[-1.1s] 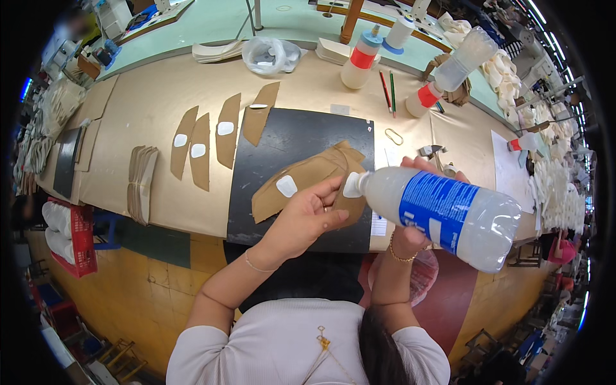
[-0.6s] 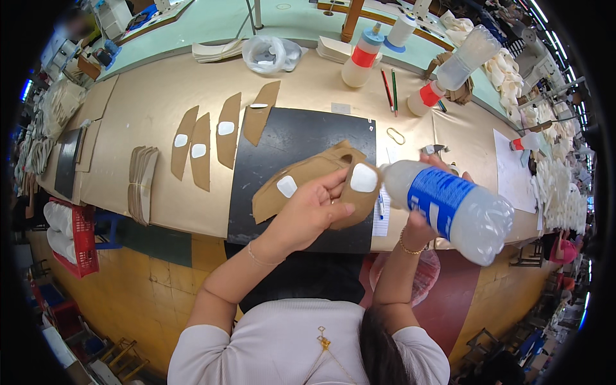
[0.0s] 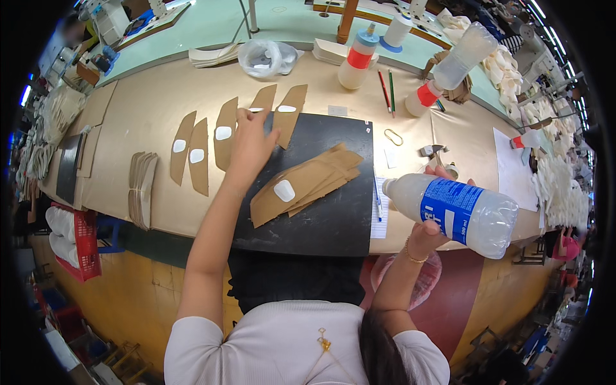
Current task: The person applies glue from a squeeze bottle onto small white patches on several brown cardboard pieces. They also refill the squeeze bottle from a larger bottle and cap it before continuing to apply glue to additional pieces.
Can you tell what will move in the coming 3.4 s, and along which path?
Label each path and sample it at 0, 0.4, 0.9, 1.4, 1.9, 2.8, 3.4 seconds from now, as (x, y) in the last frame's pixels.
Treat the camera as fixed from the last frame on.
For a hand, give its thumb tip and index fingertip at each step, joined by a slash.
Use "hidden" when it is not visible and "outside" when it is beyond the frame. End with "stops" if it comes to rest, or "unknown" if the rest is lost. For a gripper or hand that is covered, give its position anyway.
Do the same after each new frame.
clear plastic glue bottle with blue label: (450, 209) (440, 206) (446, 212) (461, 210) (441, 203) (448, 182) (473, 203)
brown cardboard piece with white patch: (291, 187) (290, 188) (296, 194) (311, 189) (343, 202) (353, 198) (332, 97)
left hand: (277, 130)/(267, 112) (285, 202)/(271, 190) (288, 208)/(269, 203) (310, 181)/(305, 165) (345, 205)/(343, 167) (347, 206)/(351, 169) (300, 136)/(294, 116)
right hand: (421, 225)/(472, 179) (413, 228)/(460, 169) (422, 236)/(465, 174) (458, 242)/(481, 173) (418, 234)/(466, 160) (439, 210)/(465, 144) (482, 238)/(491, 172)

